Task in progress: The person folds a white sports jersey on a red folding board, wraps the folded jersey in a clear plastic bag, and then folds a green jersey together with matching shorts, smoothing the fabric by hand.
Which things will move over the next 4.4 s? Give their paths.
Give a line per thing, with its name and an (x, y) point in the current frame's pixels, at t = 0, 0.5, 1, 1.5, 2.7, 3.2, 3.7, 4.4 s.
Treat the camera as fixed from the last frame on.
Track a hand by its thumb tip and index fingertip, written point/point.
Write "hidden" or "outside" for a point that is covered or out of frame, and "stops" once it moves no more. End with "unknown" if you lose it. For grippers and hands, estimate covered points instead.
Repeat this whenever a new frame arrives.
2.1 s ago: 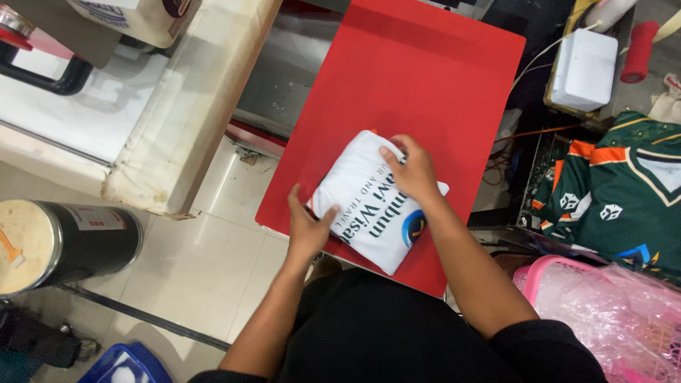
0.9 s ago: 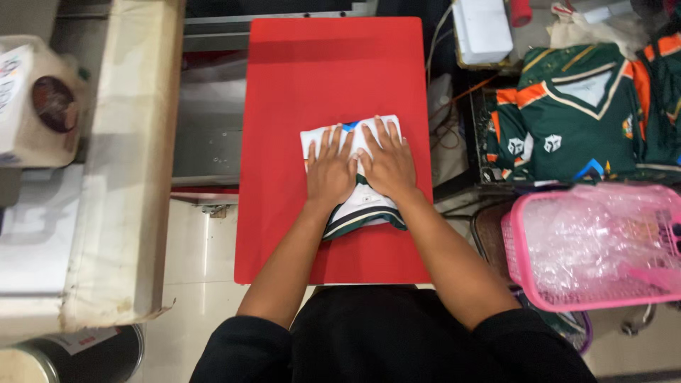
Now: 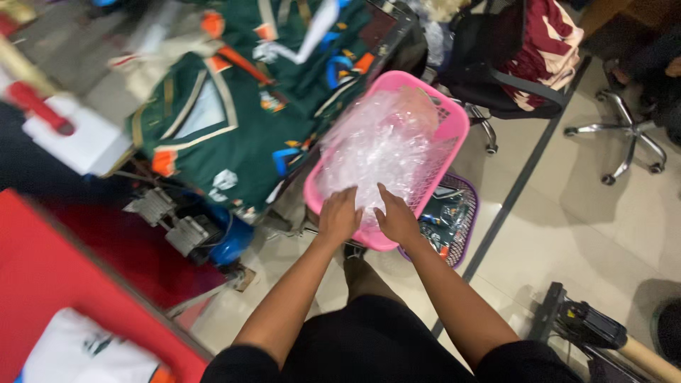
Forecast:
clear plastic bag: hidden (387, 156) (383, 155) (382, 156) (437, 173) (540, 191) (567, 154) (384, 153)
left hand: (364, 210)/(357, 183) (388, 183)/(385, 184) (372, 177)/(373, 180) (360, 166)/(364, 167) (375, 181)/(372, 149) (346, 160)/(340, 150) (463, 80)/(470, 53) (264, 145)/(295, 161)
right hand: (370, 207)/(376, 174) (396, 177)/(406, 150) (412, 166)/(421, 156) (388, 170)/(386, 175) (472, 178)/(470, 175) (603, 179)/(598, 174) (653, 195)/(632, 194) (426, 82)/(414, 83)

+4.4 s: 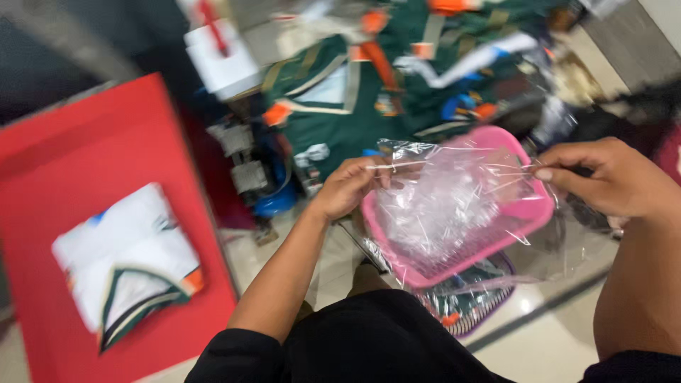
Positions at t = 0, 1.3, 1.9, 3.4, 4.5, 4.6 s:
folded white jersey with green collar: (128, 264) (128, 264) (128, 264) (160, 236) (166, 252) (172, 250)
clear plastic bag: (468, 218) (45, 225) (69, 215) (81, 215) stops
left hand: (371, 158)/(387, 183) (41, 291)/(53, 275) (124, 268)/(107, 238) (143, 314)/(124, 304) (182, 340)/(184, 323) (167, 333)/(164, 315)
right hand: (544, 177)/(531, 172) (104, 301)/(98, 272) (108, 261)/(102, 259) (220, 253)/(228, 234) (201, 322)/(160, 284) (192, 312)/(164, 282)

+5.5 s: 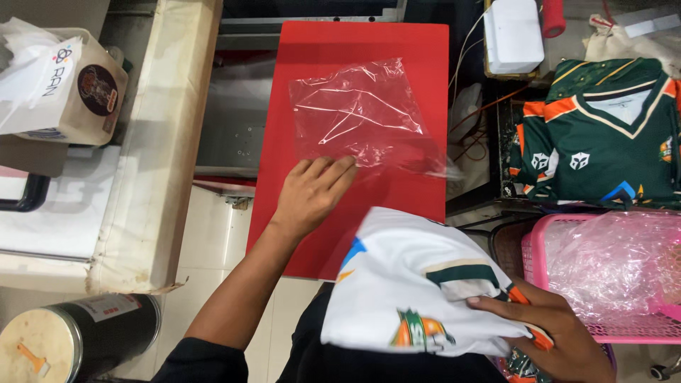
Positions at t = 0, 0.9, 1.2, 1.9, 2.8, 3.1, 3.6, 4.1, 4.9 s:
folded white jersey with green collar: (426, 287) (399, 207) (376, 174) (364, 142) (363, 140) (383, 106) (389, 129) (392, 134) (385, 171)
clear plastic bag: (362, 119) (368, 159) (365, 157) (372, 160) (381, 170) (395, 126) (402, 162) (400, 163) (392, 199)
left hand: (338, 183)/(352, 163) (395, 249)/(415, 221) (394, 252)/(415, 220) (396, 255)/(416, 226) (352, 177)/(352, 182) (439, 153)/(432, 140) (358, 203)/(342, 196) (353, 227)/(357, 242) (319, 261)/(315, 271)
right hand: (509, 337)/(473, 296) (424, 267)/(418, 236) (397, 221)/(394, 193) (375, 213)/(397, 174) (356, 173)/(364, 145) (406, 145)/(399, 123) (424, 142)/(404, 141) (459, 247)/(437, 246) (469, 266)/(471, 247)

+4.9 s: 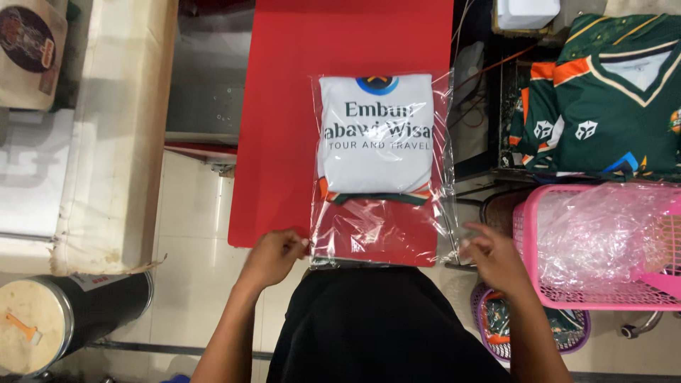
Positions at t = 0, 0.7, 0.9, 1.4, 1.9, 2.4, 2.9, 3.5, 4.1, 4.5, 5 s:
clear plastic bag: (383, 168) (379, 166) (375, 166) (378, 166) (381, 142) stops
left hand: (304, 234)/(301, 244) (377, 129)/(367, 89) (351, 197)/(355, 173) (327, 267)/(339, 232) (317, 200)/(324, 199) (320, 145)/(320, 147) (340, 135)/(335, 124) (414, 139)/(397, 96) (386, 130)/(378, 95) (385, 131)/(377, 96) (371, 128)/(367, 96)
right hand: (460, 238)/(463, 218) (368, 129)/(378, 87) (397, 208)/(393, 172) (448, 248)/(431, 230) (461, 196)/(451, 191) (446, 142)/(444, 148) (447, 146)/(445, 151) (437, 149)/(446, 143) (391, 134)/(398, 102) (391, 134)/(397, 103) (425, 119)/(422, 100)

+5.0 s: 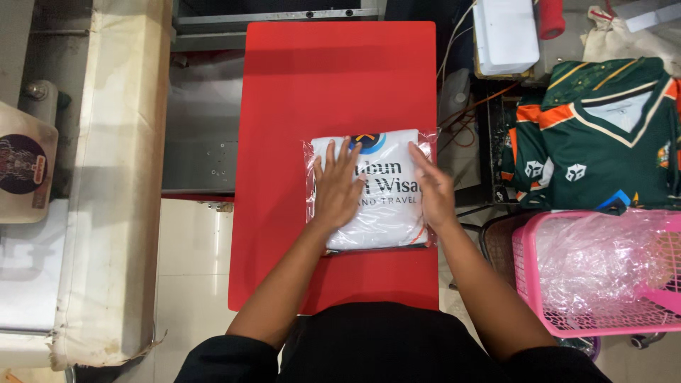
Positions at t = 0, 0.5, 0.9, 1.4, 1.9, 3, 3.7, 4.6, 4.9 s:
folded white jersey with green collar: (368, 190) (370, 192) (385, 260) (372, 241) (364, 251) outside outside hidden hidden
clear plastic bag: (371, 190) (373, 192) (387, 258) (372, 239) (366, 250) outside outside hidden hidden
green jersey with matching shorts: (609, 136) (609, 136) (609, 136) (609, 136) (609, 136) (609, 136) (609, 136) (572, 152) (578, 163)
left hand: (363, 177)/(357, 145) (327, 267)/(320, 247) (289, 241)/(288, 242) (329, 248)/(302, 216) (340, 266)/(340, 250) outside (515, 339)/(519, 330) (533, 136)/(538, 119) (551, 163)/(563, 154)
right hand: (416, 167)/(411, 146) (428, 256)/(431, 232) (489, 230)/(488, 227) (414, 240)/(440, 211) (402, 289)/(429, 258) outside (550, 369)/(540, 361) (588, 127)/(600, 96) (614, 152)/(615, 139)

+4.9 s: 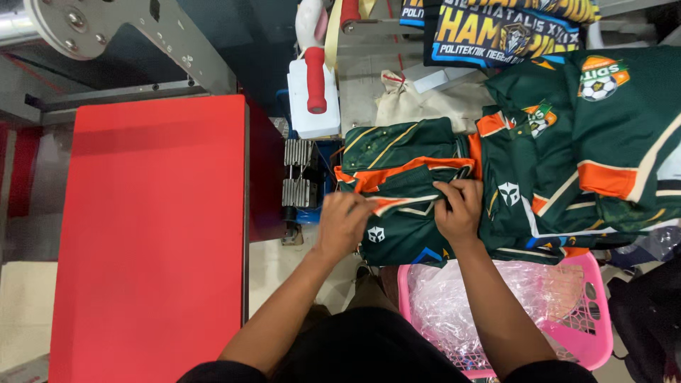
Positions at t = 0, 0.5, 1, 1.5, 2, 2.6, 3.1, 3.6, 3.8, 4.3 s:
green jersey with matching shorts: (406, 207) (405, 198) (410, 206) (407, 195) (429, 217) (215, 250) (173, 268) (172, 268) (171, 269) (179, 268)
left hand: (368, 212)/(373, 204) (383, 193)/(380, 169) (388, 216)/(401, 198) (401, 168)/(401, 144) (384, 228)/(394, 199) (154, 258)/(143, 248) (138, 269)/(134, 257) (133, 269)/(134, 254) (124, 264)/(138, 250) (121, 260)/(146, 249)
right hand: (442, 194)/(434, 182) (412, 183)/(411, 152) (435, 203)/(428, 184) (419, 197)/(430, 179) (438, 253)/(479, 239) (291, 247)/(296, 229) (224, 259)/(234, 242) (226, 255)/(234, 239) (221, 260)/(233, 233) (234, 259)/(247, 228)

